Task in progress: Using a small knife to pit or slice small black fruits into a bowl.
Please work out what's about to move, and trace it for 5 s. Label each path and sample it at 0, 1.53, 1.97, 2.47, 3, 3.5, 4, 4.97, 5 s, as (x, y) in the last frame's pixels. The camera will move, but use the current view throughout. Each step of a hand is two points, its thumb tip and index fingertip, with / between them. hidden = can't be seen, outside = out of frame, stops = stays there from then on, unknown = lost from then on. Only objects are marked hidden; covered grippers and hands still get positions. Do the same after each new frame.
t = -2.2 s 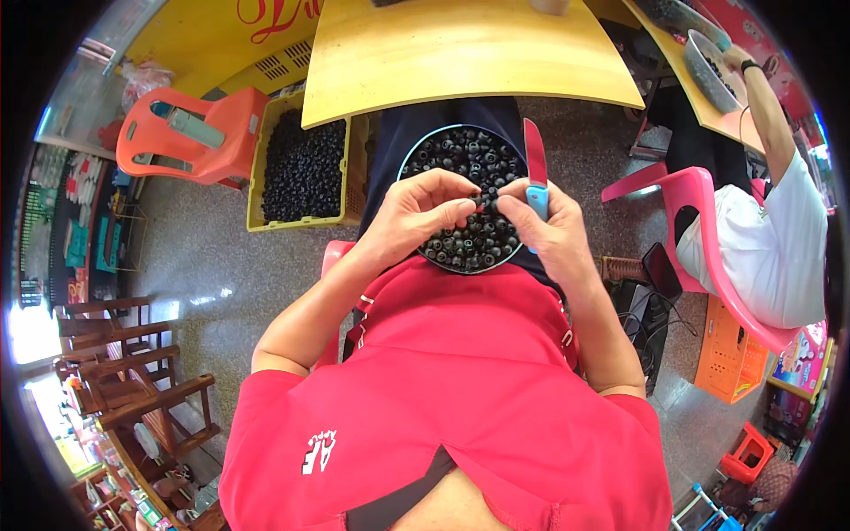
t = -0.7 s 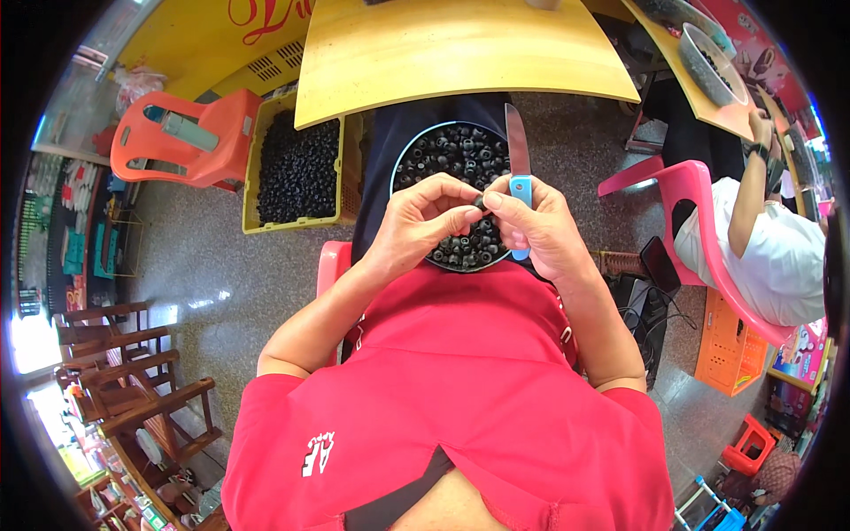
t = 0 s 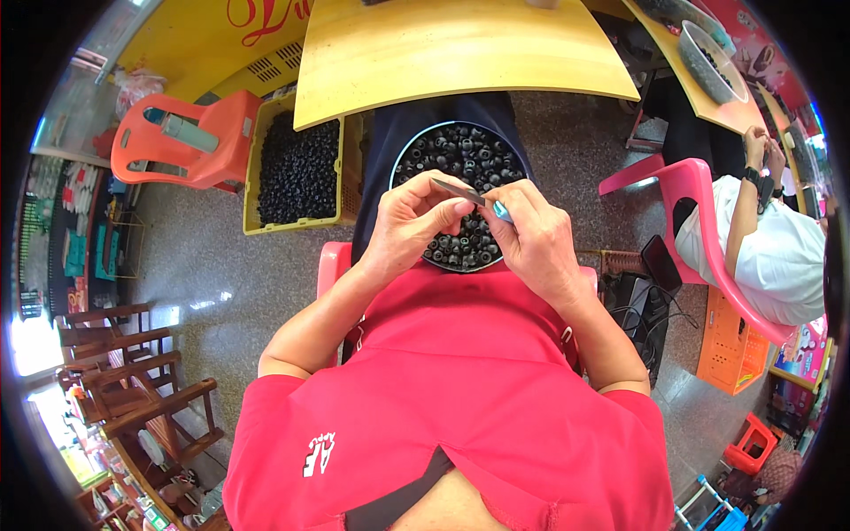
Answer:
small knife with blue handle: (483, 202) (469, 207) (478, 196) (474, 203) (481, 189) (549, 167) (545, 173) (633, 88) (632, 84)
small black fruit: (473, 199) (460, 194) (453, 196) (458, 195) (453, 201) (342, 165) hidden hidden hidden
left hand: (466, 203)/(468, 192) (448, 203)/(453, 189) (447, 200)/(452, 190) (448, 199)/(453, 189) (450, 209)/(452, 201) (340, 174)/(338, 166) (346, 186)/(348, 166) (312, 106)/(303, 103) (313, 107)/(302, 103)
right hand: (491, 209)/(497, 200) (478, 212)/(479, 195) (487, 204)/(487, 187) (483, 208)/(482, 193) (467, 200)/(465, 209) (528, 174)/(519, 182) (524, 179)/(533, 165) (623, 80)/(637, 85) (620, 79)/(630, 88)

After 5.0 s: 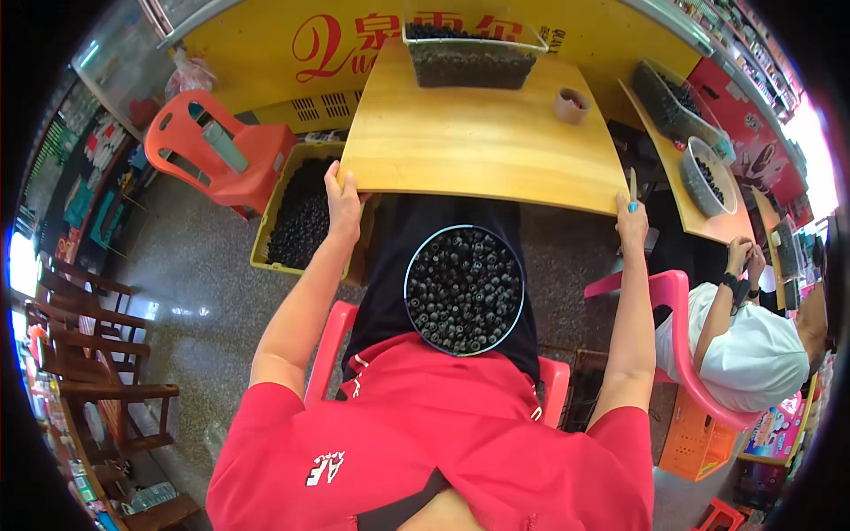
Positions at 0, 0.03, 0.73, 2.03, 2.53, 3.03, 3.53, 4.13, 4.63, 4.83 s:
small knife with blue handle: (632, 200) (633, 197) (652, 207) (593, 206) (581, 167) (565, 159) (559, 164) (575, 145) (549, 128) (549, 128)
round tin of black fruits: (465, 289) (465, 289) (465, 289) (514, 199) (513, 166) (499, 158) (493, 159) (491, 145) (492, 135) (492, 135)
left hand: (351, 167)/(342, 160) (352, 167)/(341, 160) (354, 168)/(343, 159) (357, 168)/(346, 157) (352, 172)/(344, 161) (393, 143)/(396, 125) (507, 164)/(512, 155) (502, 139)/(508, 126) (507, 133)/(520, 104) (509, 138)/(517, 115)
right hand: (624, 193)/(637, 197) (623, 192)/(630, 200) (639, 201)/(651, 206) (568, 215)/(566, 196) (563, 174)/(564, 179) (546, 164)/(548, 165) (539, 165)/(544, 164) (546, 141)/(549, 143) (522, 124)/(516, 126) (523, 124)/(519, 125)

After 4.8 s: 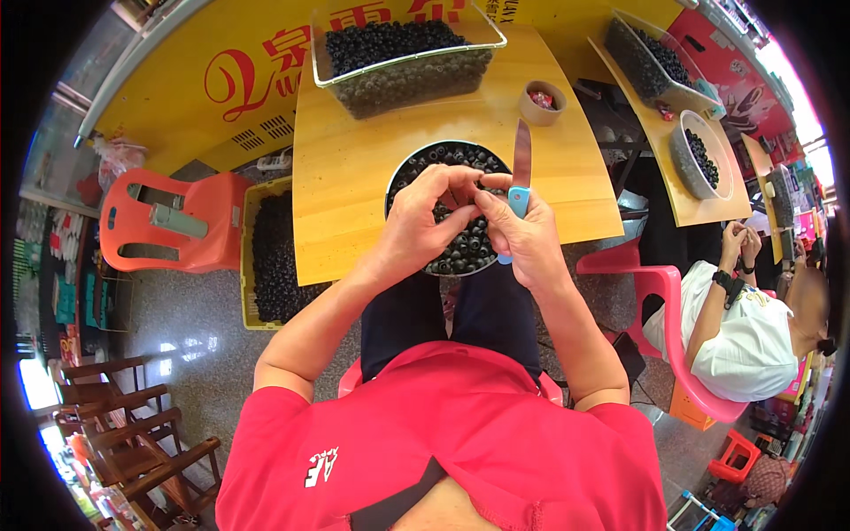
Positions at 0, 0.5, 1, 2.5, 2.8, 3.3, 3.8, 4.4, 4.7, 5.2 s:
small knife with blue handle: (519, 190) (523, 198) (523, 195) (510, 194) (509, 197) (485, 217) (505, 200) (541, 186) (539, 190) (544, 203)
small black fruit: (478, 186) (478, 201) (478, 205) (474, 214) (465, 204) (467, 212) (474, 217) (267, 208) hidden hidden
left hand: (472, 209)/(477, 179) (475, 213)/(474, 191) (474, 217)/(477, 200) (470, 223)/(475, 212) (461, 211)/(463, 201) (463, 215)/(466, 205) (468, 226)/(474, 209) (272, 217)/(265, 208) (290, 218)/(286, 204) (476, 245)/(476, 234)
right hand: (487, 194)/(481, 187) (488, 201)/(486, 199) (492, 202)/(483, 204) (488, 201)/(475, 200) (490, 202)/(486, 198) (493, 221)/(498, 212) (488, 210)/(486, 211) (521, 189)/(516, 202) (520, 194)/(515, 204) (523, 208)/(517, 217)

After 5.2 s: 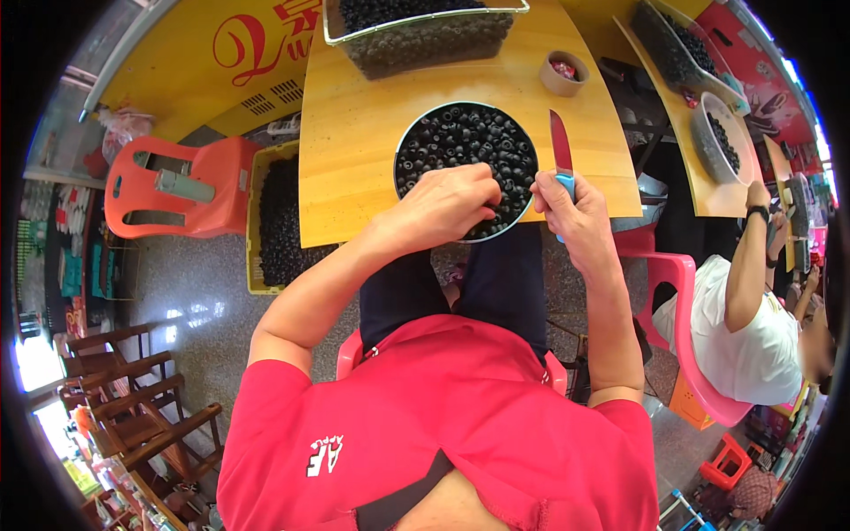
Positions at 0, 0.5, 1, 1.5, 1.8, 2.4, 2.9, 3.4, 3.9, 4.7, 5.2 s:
small knife with blue handle: (564, 173) (523, 166) (535, 163) (503, 182) (498, 182) (511, 162) (516, 165) (492, 187) (505, 169) (549, 167) (548, 168)
small black fruit: hidden (479, 175) (489, 180) (484, 172) (481, 171) (476, 174) (480, 179) (476, 174) (479, 191) (294, 137) hidden
left hand: (490, 212)/(490, 200) (473, 188)/(479, 167) (479, 186)/(486, 178) (477, 179)/(481, 169) (475, 178)/(480, 169) (471, 184)/(476, 169) (472, 188)/(479, 175) (470, 183)/(475, 171) (469, 196)/(476, 186) (299, 148)/(294, 141) (364, 165)/(368, 152)
right hand: (542, 176)/(535, 185) (495, 172)/(487, 174) (505, 171)/(497, 178) (504, 191)/(509, 176) (508, 191)/(511, 175) (496, 174)/(497, 174) (499, 176)/(493, 182) (502, 193)/(506, 184) (509, 179)/(513, 172) (530, 174)/(518, 186) (530, 175)/(519, 183)

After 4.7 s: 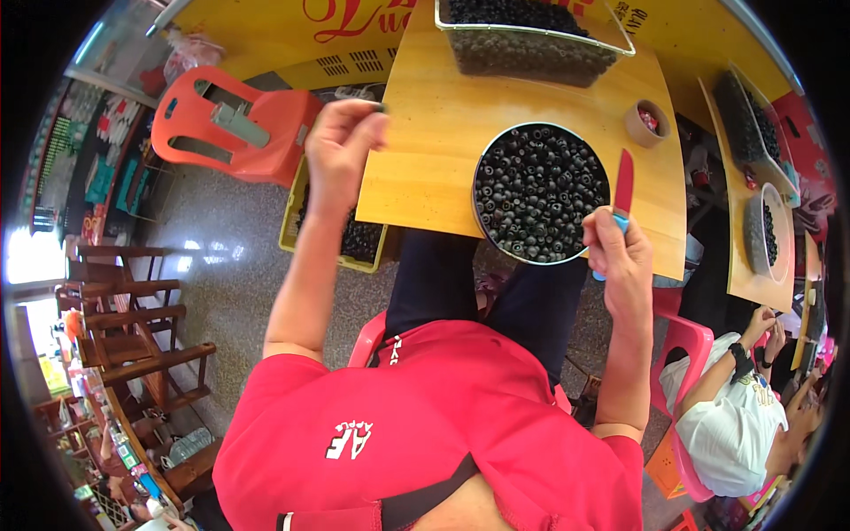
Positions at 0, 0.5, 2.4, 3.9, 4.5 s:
small knife with blue handle: (620, 212) (617, 212) (607, 201) (588, 215) (561, 221)
left hand: (382, 121)/(378, 112) (447, 157)/(453, 146) (550, 213)/(555, 202) (543, 222)/(553, 208) (539, 216)/(546, 203)
right hand: (601, 214)/(586, 221) (599, 214)/(586, 218) (579, 206)/(569, 204) (568, 219)/(564, 230) (558, 225)/(568, 210)

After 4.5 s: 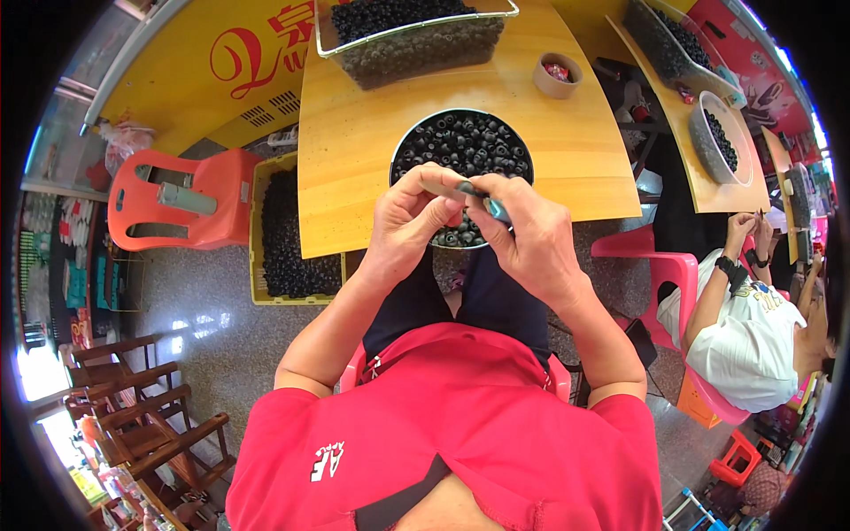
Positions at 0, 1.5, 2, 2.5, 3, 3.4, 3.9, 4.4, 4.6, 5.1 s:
small knife with blue handle: (479, 200) (524, 173) (528, 176) (527, 181) (515, 168) (518, 165) (521, 163) (525, 165) stops
small black fruit: hidden hidden hidden (469, 191) (477, 184) (478, 176) (479, 179) (478, 183) stops
left hand: (455, 202)/(460, 188) (263, 176)/(256, 166) (444, 221)/(456, 215) (465, 201)/(472, 190) (473, 191)/(475, 175) (474, 185)/(480, 175) (467, 190)/(474, 176) (471, 192)/(474, 183) stops
right hand: (479, 205)/(482, 187) (522, 180)/(524, 171) (521, 181)/(523, 172) (514, 188)/(508, 181) (492, 175)/(484, 176) (497, 172)/(488, 175) (494, 173)/(487, 177) (499, 176)/(490, 175) stops

